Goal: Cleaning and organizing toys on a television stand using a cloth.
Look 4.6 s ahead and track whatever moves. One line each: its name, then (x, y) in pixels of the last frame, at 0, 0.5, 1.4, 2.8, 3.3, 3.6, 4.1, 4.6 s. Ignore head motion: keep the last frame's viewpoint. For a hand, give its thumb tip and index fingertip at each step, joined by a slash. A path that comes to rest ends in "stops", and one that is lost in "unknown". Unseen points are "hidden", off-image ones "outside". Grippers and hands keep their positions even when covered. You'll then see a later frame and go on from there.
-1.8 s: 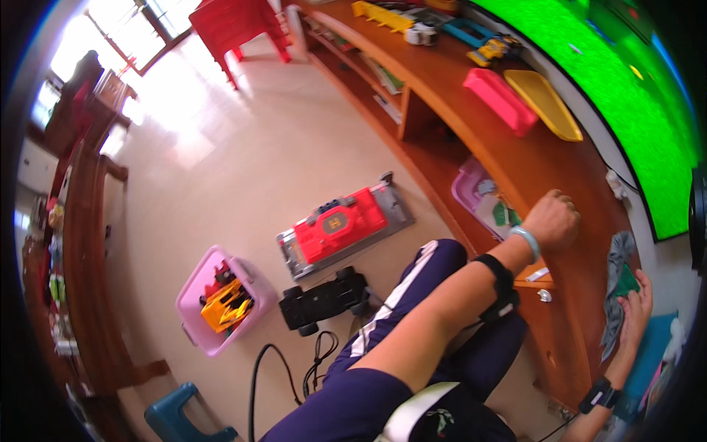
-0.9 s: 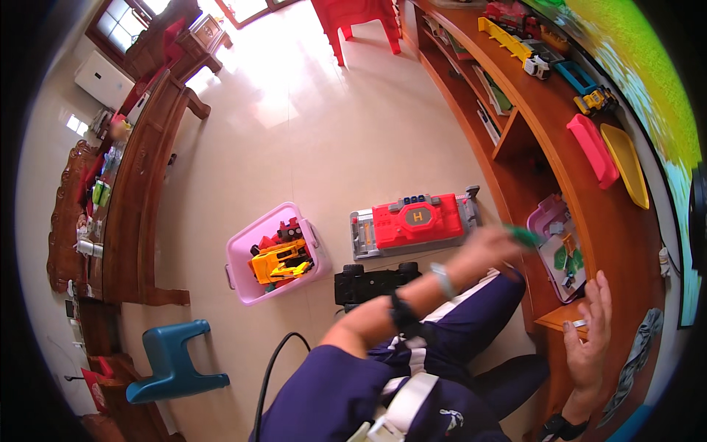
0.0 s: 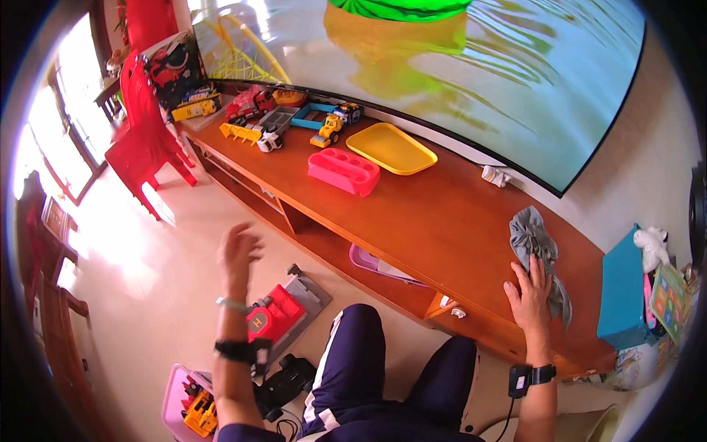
grey cloth: (534, 245) (533, 246) (548, 247) (463, 267) (568, 335) (440, 271) (552, 340) (464, 350)
left hand: (246, 233)/(247, 222) (440, 242)/(441, 214) (422, 224)/(429, 194) (420, 227)/(432, 211) (419, 229)/(426, 212) (422, 228)/(429, 210) (433, 231)/(438, 211) (436, 233)/(439, 212)
right hand: (508, 283)/(516, 263) (517, 276)/(529, 254) (554, 231)/(560, 223) (442, 290)/(453, 274) (551, 335)/(561, 328) (430, 304)/(434, 283) (537, 339)/(557, 336) (490, 343)/(495, 339)

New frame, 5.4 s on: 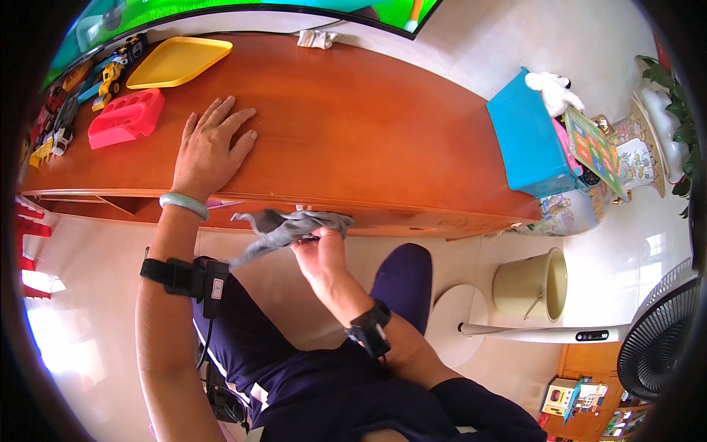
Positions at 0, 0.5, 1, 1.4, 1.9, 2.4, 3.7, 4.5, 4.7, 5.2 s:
grey cloth: (293, 229) (437, 243) (341, 238) (515, 213) (320, 123) (414, 94) (306, 93) (385, 92) (344, 75) (216, 121)
left hand: (244, 133)/(242, 108) (238, 132)/(236, 106) (238, 133)/(235, 107) (247, 132)/(243, 109) (210, 142)/(213, 123) (202, 140)/(196, 114) (194, 141)/(189, 122) (194, 138)/(188, 121) (194, 140)/(189, 123) (169, 121)/(160, 97)
right hand: (315, 216)/(311, 209) (448, 226)/(441, 221) (351, 228)/(347, 217) (533, 213)/(529, 200) (289, 165)/(290, 132) (409, 103)/(420, 91) (315, 79)/(308, 64) (363, 55)/(373, 40) (327, 48)/(338, 35) (216, 150)/(198, 131)

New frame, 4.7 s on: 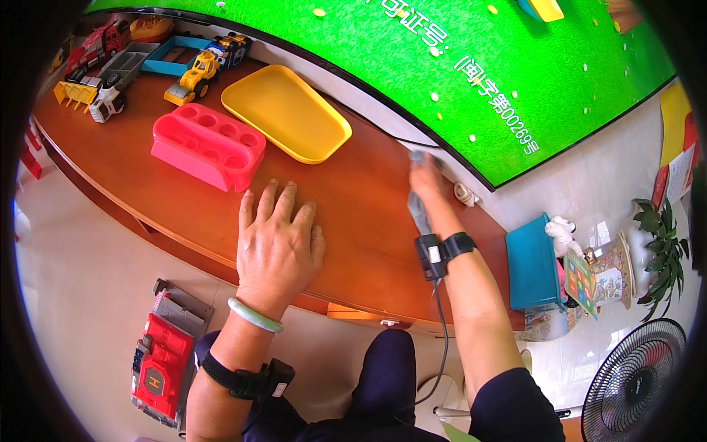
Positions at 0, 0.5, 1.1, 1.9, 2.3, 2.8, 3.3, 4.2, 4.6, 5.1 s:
grey cloth: (416, 188) (337, 213) (488, 283) (490, 323) (502, 339) (489, 299) (406, 256) (377, 274) (418, 269) (327, 238)
yellow plastic tray: (286, 114) (286, 114) (286, 114) (286, 114) (286, 114) (286, 114) (286, 114) (289, 119) (309, 280) (352, 310)
left hand: (309, 224)/(305, 200) (308, 202)/(296, 159) (309, 223)/(309, 185) (278, 201)/(282, 171) (266, 198)/(269, 169) (273, 205)/(277, 176) (288, 211)/(286, 184) (269, 132)/(271, 130) (264, 319)/(263, 281) (321, 336)/(309, 302)
right hand: (413, 158)/(422, 147) (325, 241)/(317, 216) (478, 277)/(485, 264) (496, 320)/(507, 312) (533, 336)/(525, 320) (510, 298)/(522, 284) (386, 262)/(393, 238) (369, 278)/(368, 261) (450, 259)/(450, 246) (330, 274)/(321, 244)

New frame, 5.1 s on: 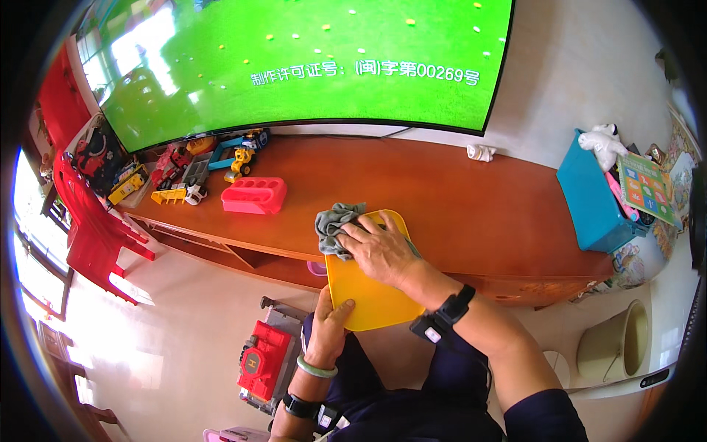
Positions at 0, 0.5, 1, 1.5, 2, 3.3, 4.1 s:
grey cloth: (340, 228) (376, 228) (404, 323) (526, 275) (371, 269) (387, 278) (486, 225)
yellow plastic tray: (373, 276) (394, 281) (395, 259) (394, 251) (454, 244) (429, 301) (413, 278)
left hand: (351, 299)/(345, 278) (373, 301)/(368, 278) (365, 288)/(362, 269) (394, 297)/(407, 263) (399, 288)/(393, 248) (422, 308)/(425, 287) (385, 310)/(377, 272)
right hand: (350, 252)/(339, 233) (387, 234)/(383, 223) (417, 323)/(413, 311) (553, 255)/(527, 243) (364, 328)/(377, 303) (408, 279)/(411, 250) (522, 192)/(497, 183)

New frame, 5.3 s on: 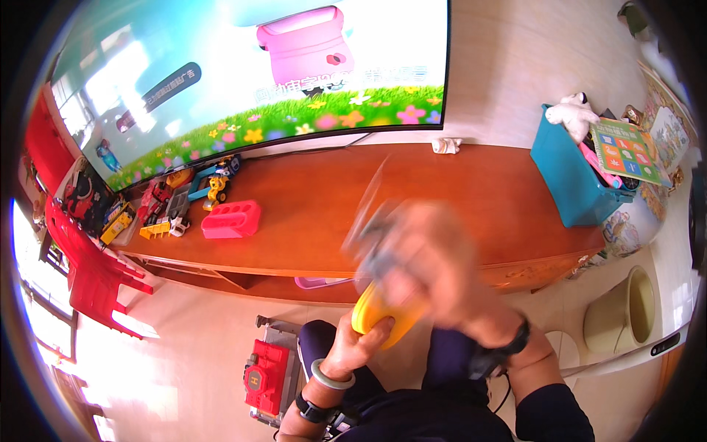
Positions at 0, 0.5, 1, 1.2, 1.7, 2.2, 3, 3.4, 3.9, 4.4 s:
grey cloth: (376, 243) (450, 221) (442, 219) (466, 210) (466, 210) (466, 210) (423, 206) (377, 233) (400, 228) (366, 232)
yellow plastic tray: (389, 307) (381, 273) (363, 267) (353, 233) (608, 120) (610, 138) (609, 146) stops
left hand: (387, 323)/(385, 302) (342, 303)/(349, 275) (306, 301)/(326, 276) (299, 271)/(318, 246) (399, 256)/(406, 238) (381, 241)/(378, 228) (319, 264)/(318, 255) (272, 367)/(276, 362) outside outside
right hand: (390, 269)/(391, 245) (459, 177)/(455, 167) (438, 176)/(451, 167) (441, 182)/(456, 155) (629, 136)/(635, 117) (621, 140)/(627, 119) (417, 210)/(417, 193) (385, 223)/(376, 209) (406, 206)/(399, 192) (377, 235)/(370, 202)

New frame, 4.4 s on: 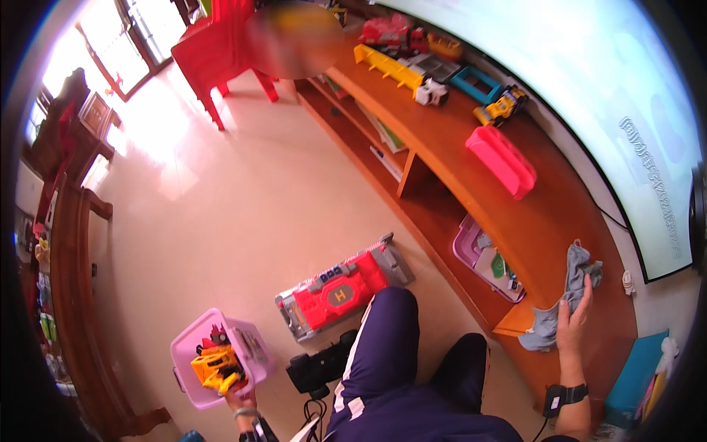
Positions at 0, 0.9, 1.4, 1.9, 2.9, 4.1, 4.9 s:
grey cloth: (569, 293) (596, 355) (592, 366) (613, 286) (579, 344) (602, 395) (557, 367)
pink bin of toy vehicles: (220, 357) (507, 254) (556, 263) (546, 254) (566, 256) (626, 350) (640, 355)
left hand: (227, 378)/(227, 370) (403, 269)/(411, 210) (602, 209)/(602, 182) (600, 229)/(602, 202) (610, 263)/(616, 237) (593, 345)/(605, 337) (605, 375)/(615, 366)
right hand: (566, 298)/(587, 275) (619, 350)/(615, 330) (584, 396)/(597, 365) (626, 281)/(624, 267) (562, 371)/(572, 354) (601, 394)/(607, 385) (570, 354)/(578, 341)

